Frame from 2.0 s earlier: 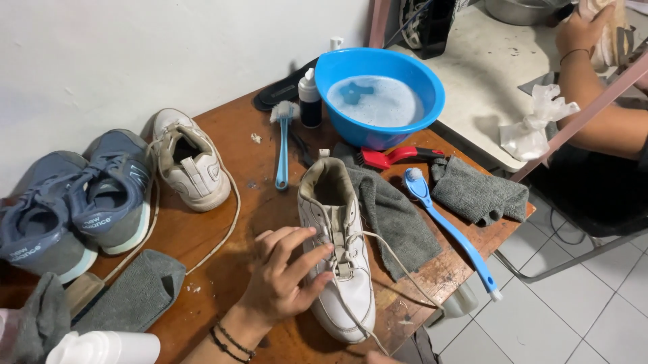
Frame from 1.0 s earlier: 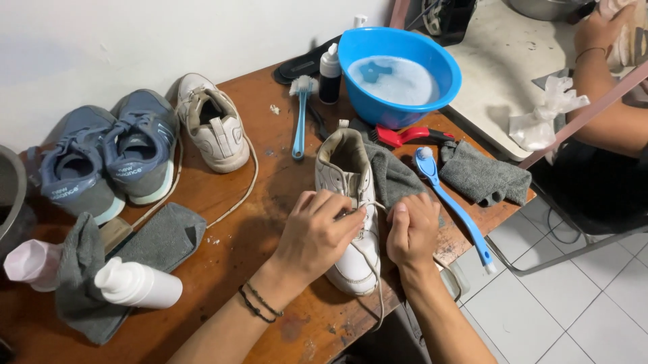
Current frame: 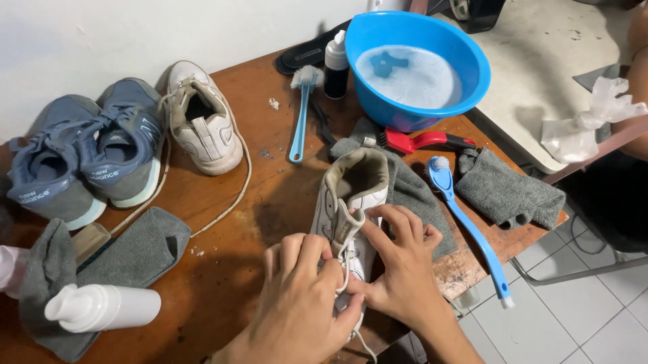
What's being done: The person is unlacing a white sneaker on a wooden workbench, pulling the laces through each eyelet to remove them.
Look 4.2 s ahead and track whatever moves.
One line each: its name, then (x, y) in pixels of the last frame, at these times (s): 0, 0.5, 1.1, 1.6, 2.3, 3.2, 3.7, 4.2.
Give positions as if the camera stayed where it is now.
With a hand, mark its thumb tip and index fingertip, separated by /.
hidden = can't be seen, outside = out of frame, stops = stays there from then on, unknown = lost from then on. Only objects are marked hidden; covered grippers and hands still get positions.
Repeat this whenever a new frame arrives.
white sneaker: (349, 233) (350, 231) (347, 237) (349, 237) (351, 236) (346, 258) (356, 244) (358, 238)
beige shoelace: (345, 268) (360, 274) (362, 281) (360, 257) (343, 272) (350, 266) (353, 263) (352, 256)
left hand: (358, 298)/(335, 289) (348, 301)/(355, 285) (356, 271)/(372, 248) (354, 284)/(340, 291) outside/(337, 356) unknown
right hand: (340, 279)/(353, 220) (356, 281)/(354, 261) (360, 326)/(359, 325) (361, 265)/(371, 281) (364, 270)/(358, 254) (361, 277)/(351, 254) (377, 264)/(379, 244) (372, 270)/(371, 251)

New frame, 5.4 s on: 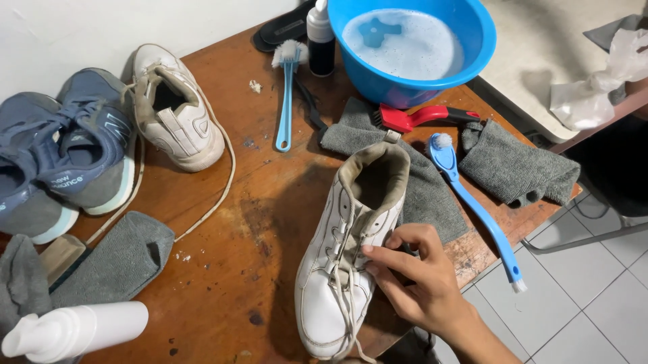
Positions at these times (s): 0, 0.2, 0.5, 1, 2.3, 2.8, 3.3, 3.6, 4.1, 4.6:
white sneaker: (349, 251) (352, 245) (355, 246) (357, 263) (357, 269) (368, 274) (365, 274) (365, 274) (365, 274) (361, 267)
beige shoelace: (346, 293) (348, 294) (351, 295) (363, 299) (364, 292) (372, 302) (359, 282) (333, 293) (377, 301) (404, 305)
right hand: (374, 264)/(367, 248) (380, 275)/(364, 267) (377, 300)/(370, 298) (391, 277)/(363, 253) (377, 286)/(364, 272) (419, 325)/(444, 318) (456, 272)/(449, 291) (478, 271)/(444, 295) outside (542, 301)/(488, 256)

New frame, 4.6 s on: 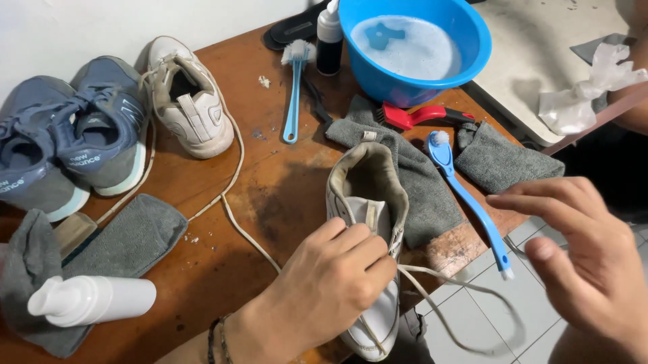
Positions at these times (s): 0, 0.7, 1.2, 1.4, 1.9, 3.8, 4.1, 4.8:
white sneaker: (367, 238) (369, 244) (368, 233) (372, 223) (351, 203) (334, 189) stops
beige shoelace: (405, 271) (411, 258) (257, 237) (256, 237) (338, 223) hidden (351, 243) (321, 224)
left hand: (371, 258)/(368, 282) (360, 280)/(356, 283) (370, 285)/(379, 254) (366, 281)/(383, 249) (374, 250)/(355, 251) unknown
right hand: (526, 259)/(479, 231) outside (344, 358)/(381, 253) (345, 328)/(389, 238) (351, 305)/(388, 266) (330, 264)/(376, 208) (356, 257)/(355, 235) (342, 255)/(348, 256)

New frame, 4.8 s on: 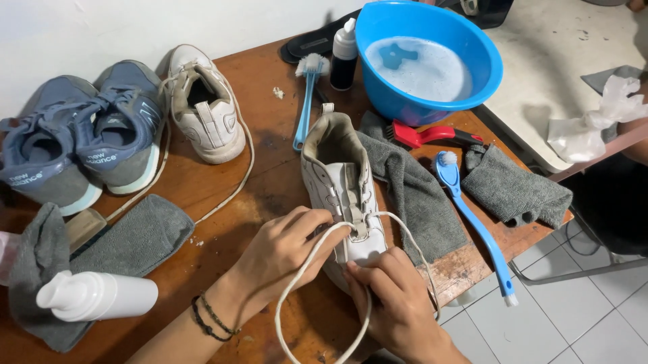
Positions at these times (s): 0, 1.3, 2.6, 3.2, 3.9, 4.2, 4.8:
white sneaker: (344, 202) (346, 203) (363, 211) (363, 207) stops
beige shoelace: (329, 238) (380, 221) (466, 194) (422, 247) (437, 219) (438, 221) (432, 242)
left hand: (339, 232)/(343, 230) (385, 264)/(362, 228) (378, 285)/(396, 223) (382, 258)/(385, 222) (381, 270)/(373, 216) (367, 247)/(364, 247) (396, 259)/(377, 253)
right hand: (348, 270)/(353, 271) (385, 230)/(382, 225) (586, 143)/(589, 154) (393, 248)/(390, 209) (420, 198)/(457, 220) (414, 228)/(444, 235) (402, 234)/(440, 246)

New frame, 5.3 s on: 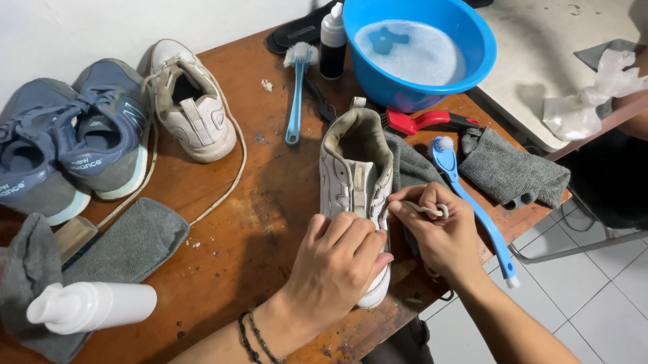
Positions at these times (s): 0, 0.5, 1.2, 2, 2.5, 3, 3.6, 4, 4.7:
white sneaker: (356, 200) (353, 200) (353, 199) (348, 201) (345, 201) (360, 174) stops
beige shoelace: (430, 212) (423, 237) (426, 232) (421, 219) (488, 212) (496, 291) (449, 156) (368, 65) (256, 86)
white sneaker: (192, 101) (192, 101) (192, 101) (192, 101) (192, 101) (192, 101) (192, 101) (192, 101) (201, 114)
left hand: (387, 253)/(376, 242) (373, 236)/(362, 243) (387, 242)/(379, 242) (382, 247)/(384, 219) (375, 242)/(373, 231) outside (492, 299)/(477, 157) (386, 65)/(398, 79) (186, 63)/(188, 57)
right hand: (395, 206)/(435, 220) (390, 234)/(428, 244) (392, 228)/(434, 238) (389, 208)/(418, 231) (482, 191)/(506, 218) (586, 231)/(593, 245) (406, 297)/(426, 266) (460, 260)/(458, 199) (413, 227)/(418, 215)

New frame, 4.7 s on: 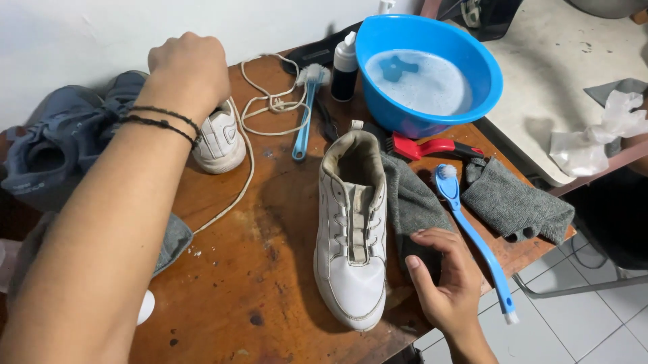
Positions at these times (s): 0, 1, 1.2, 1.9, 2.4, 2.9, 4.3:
white sneaker: (216, 131) (299, 280) (300, 285) (325, 304) (301, 344) (316, 312) (318, 291)
left hand: (206, 82)/(209, 76) outside/(309, 363) (309, 341)/(276, 305) (267, 362)/(253, 330) (202, 337)/(231, 343) (307, 248)/(305, 254) (289, 286)/(268, 281)
right hand: (412, 254)/(418, 242) (371, 342)/(384, 332) (322, 332)/(351, 298) (389, 333)/(402, 305) outside/(365, 295) outside/(340, 324) (324, 293)/(350, 266)

